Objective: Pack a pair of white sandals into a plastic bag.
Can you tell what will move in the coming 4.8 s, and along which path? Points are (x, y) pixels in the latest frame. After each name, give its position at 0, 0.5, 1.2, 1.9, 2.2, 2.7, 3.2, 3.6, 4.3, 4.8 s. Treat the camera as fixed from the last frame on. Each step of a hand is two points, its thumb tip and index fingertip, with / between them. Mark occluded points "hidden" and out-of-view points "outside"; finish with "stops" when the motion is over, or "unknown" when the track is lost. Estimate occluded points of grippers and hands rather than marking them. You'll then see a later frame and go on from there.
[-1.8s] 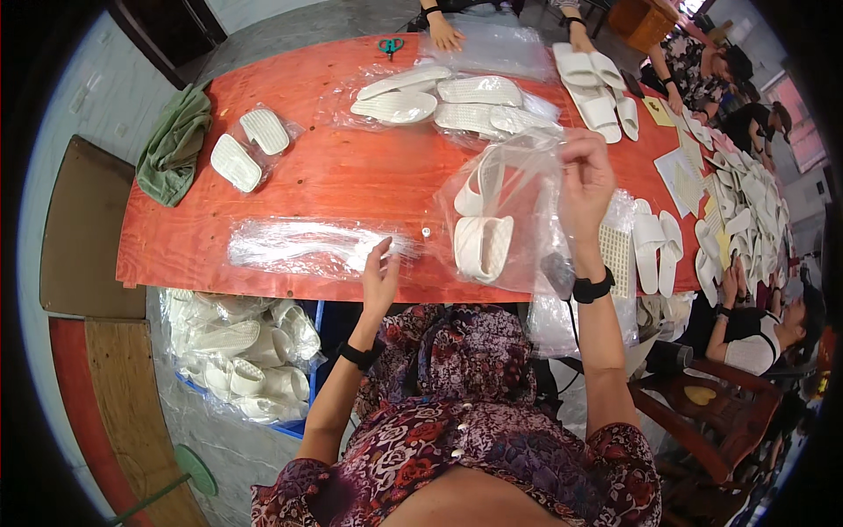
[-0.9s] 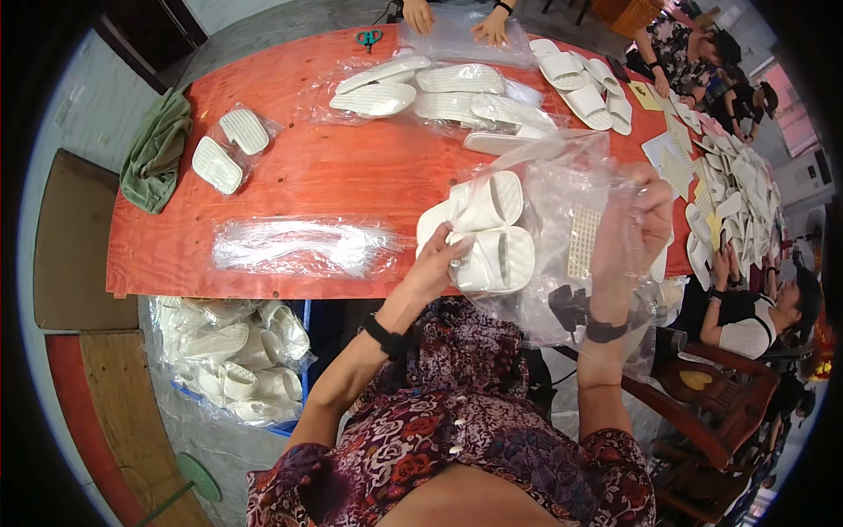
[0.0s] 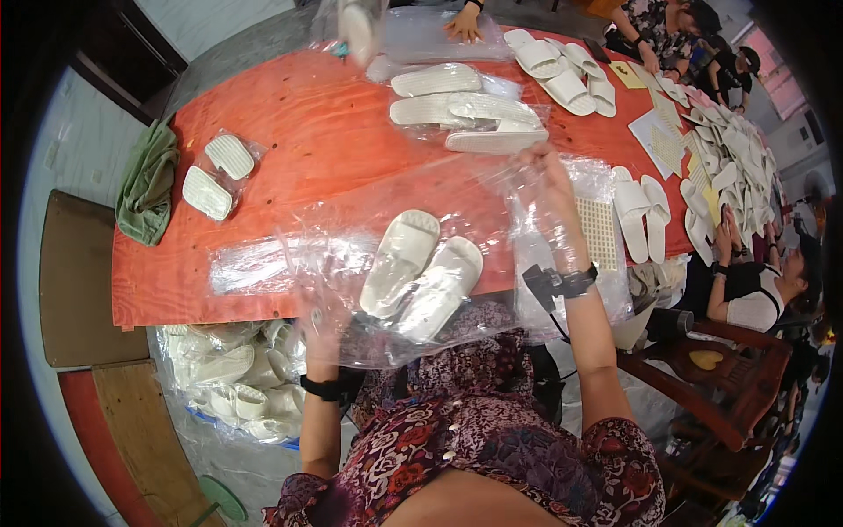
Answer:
clear plastic bag: (421, 257) (409, 301) (412, 295) (406, 256) (458, 254) (503, 250) (540, 242) (556, 250) (562, 245) (566, 242)
yellow sticker sheet: (594, 235) (594, 235) (594, 235) (594, 235) (594, 235) (594, 235) (594, 235) (594, 235) (592, 238) (671, 205)
left hand: (310, 272)/(339, 260) (285, 283)/(272, 267) (395, 209)/(397, 220) (337, 184)/(335, 189) (380, 181)/(379, 186) (419, 199)/(418, 198) (490, 205)/(475, 182) (531, 275)/(542, 239) unknown
right hand: (529, 174)/(530, 152) (487, 249)/(484, 250) (477, 265)/(476, 261) (463, 283)/(462, 282) (533, 254)/(528, 257) (572, 256)/(566, 262) (604, 240)/(600, 245) (604, 236)/(598, 244) (612, 243)/(614, 256) (684, 226)/(683, 215)

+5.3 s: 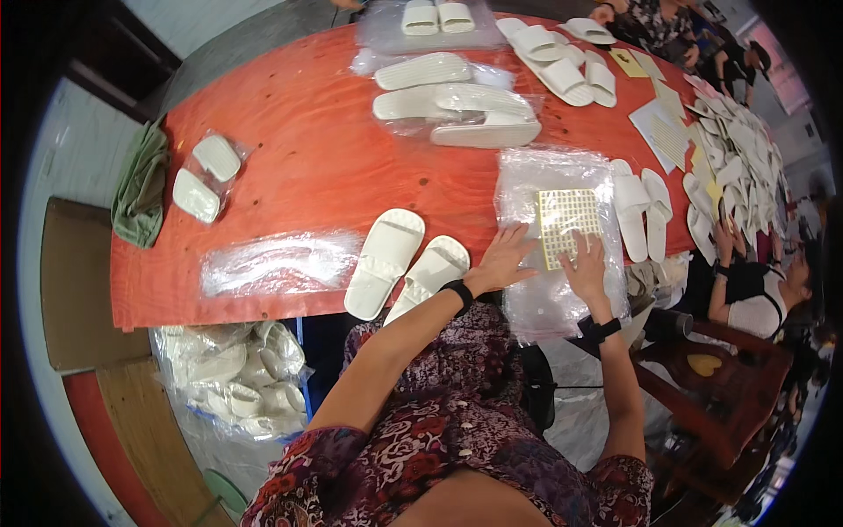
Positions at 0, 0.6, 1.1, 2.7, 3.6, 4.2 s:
white sandal: (385, 263) (378, 261) (386, 261) (416, 256) stops
white sandal: (428, 277) (428, 277) (424, 291) (472, 256) stops
left hand: (534, 273)/(537, 239) (400, 255)/(405, 240) (358, 305)/(344, 288) (214, 381)/(212, 395) (226, 378)/(220, 380) (186, 380)/(177, 378)
right hand: (563, 257)/(576, 235) (546, 258)/(560, 233) (437, 286)/(429, 254) (471, 259)/(462, 237) (463, 264)/(456, 249) (462, 264)/(457, 251)

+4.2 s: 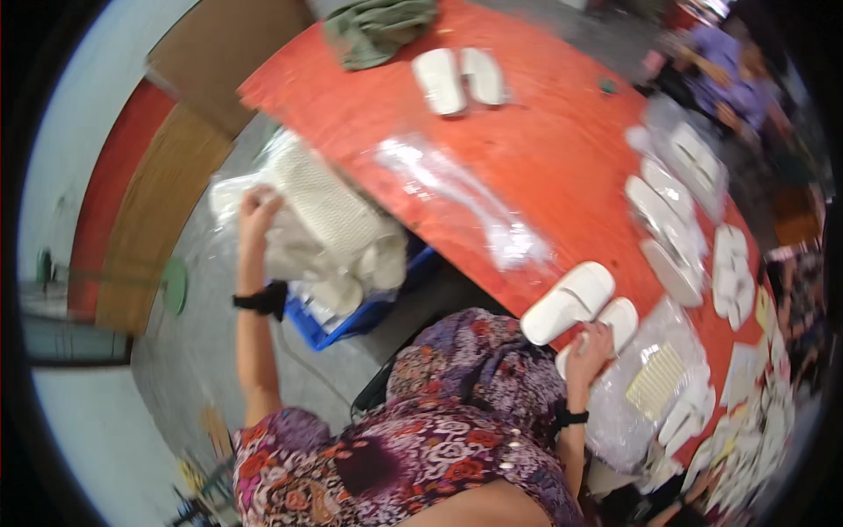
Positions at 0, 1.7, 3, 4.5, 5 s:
bagged pair of white sandals: (310, 204) (568, 202) stops
bunch of bagged white sandals: hidden (317, 245) (324, 245) (314, 233) (272, 171)
left hand: (274, 203)/(267, 193) (334, 215)/(320, 200) (292, 249)/(257, 269) (259, 226)/(259, 227) (210, 137)/(212, 131)
right hand: (581, 335)/(586, 323) (589, 343)/(598, 329) (547, 331)/(547, 318) (546, 340)/(547, 328) (539, 334)/(541, 323)

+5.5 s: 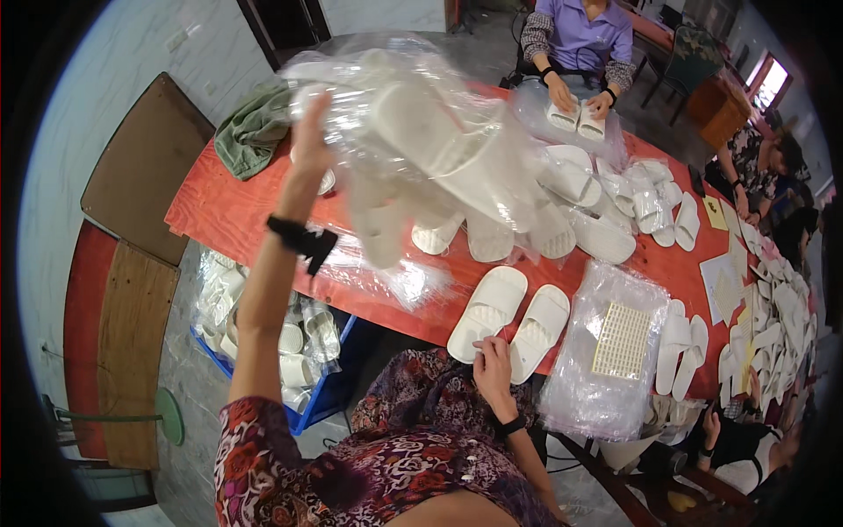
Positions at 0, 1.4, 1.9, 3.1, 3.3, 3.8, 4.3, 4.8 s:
bunch of bagged white sandals: (421, 152) (447, 165) stops
bunch of bagged white sandals: hidden (224, 316) (228, 302) (242, 313) (238, 309) (202, 311) (265, 169) (344, 154)
left hand: (336, 105)/(339, 93) (272, 356)/(266, 368) (218, 312)/(211, 338) (244, 342)/(237, 352) (242, 335)/(235, 346) (187, 336)/(183, 332) (229, 188)/(230, 178) (293, 200)/(280, 196)
right hand: (481, 354)/(479, 345) (499, 356)/(495, 346) (502, 356)/(498, 347) (507, 358)/(503, 349) (508, 358)/(504, 349) (496, 359)/(493, 347) stops

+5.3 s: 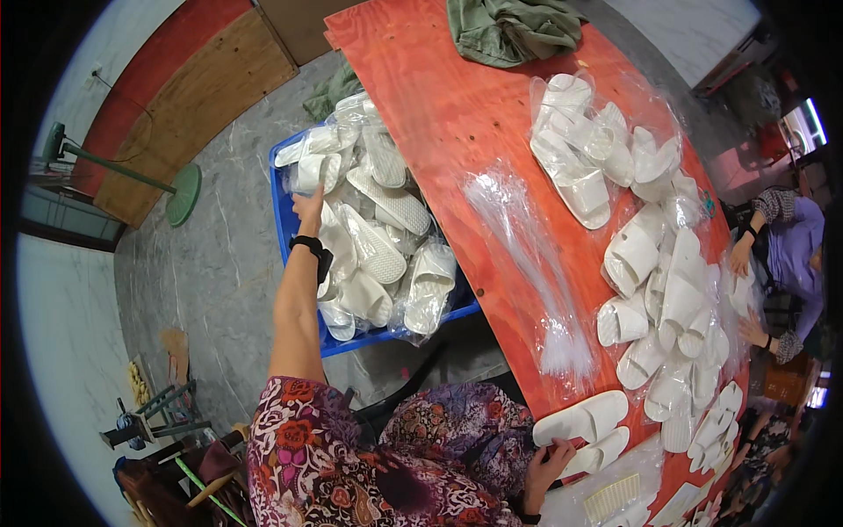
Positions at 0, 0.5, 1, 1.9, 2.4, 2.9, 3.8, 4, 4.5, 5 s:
bagged white sandals: (310, 161) (320, 155) (321, 161) (341, 173) (336, 172) (556, 139) (633, 254) stops
left hand: (323, 184)/(295, 192) (327, 169)/(297, 179) (329, 175)/(310, 184) (385, 198)/(354, 192) (318, 181)/(303, 163) (522, 133)/(522, 68) (402, 183)/(382, 171) (384, 188)/(342, 173) (384, 160)/(343, 122) (377, 162)/(349, 128)

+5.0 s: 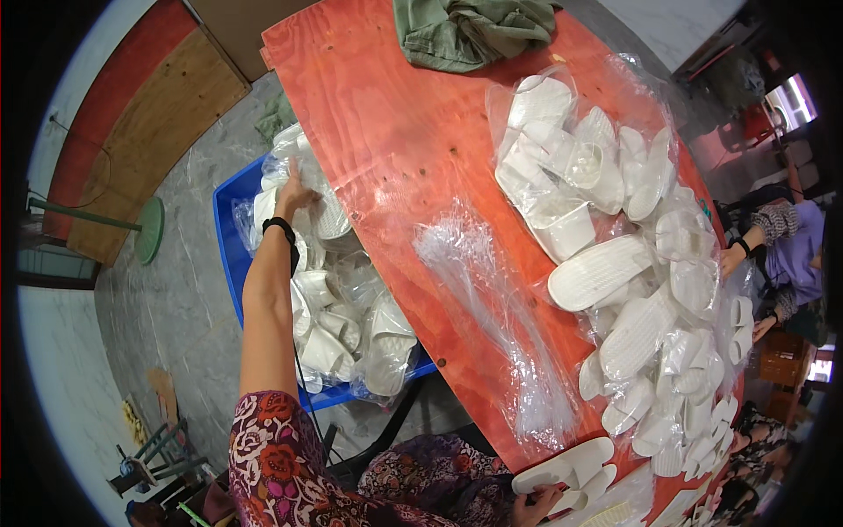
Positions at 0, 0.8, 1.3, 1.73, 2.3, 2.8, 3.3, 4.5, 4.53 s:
bagged pair of white sandals: (323, 200) (321, 201) (315, 212) (286, 287) (309, 475) outside (664, 325) stops
left hand: (321, 196)/(287, 158) (295, 188)/(261, 165) (292, 205)/(286, 199) (263, 261)/(261, 248) (138, 266)/(149, 236) unknown
right hand: (525, 490)/(541, 485) (522, 491)/(540, 486) (523, 488)/(547, 478) (528, 483)/(539, 477) (525, 477)/(534, 471) (548, 499)/(559, 496) (576, 492)/(595, 487) (566, 456)/(593, 442) (568, 453)/(593, 438)

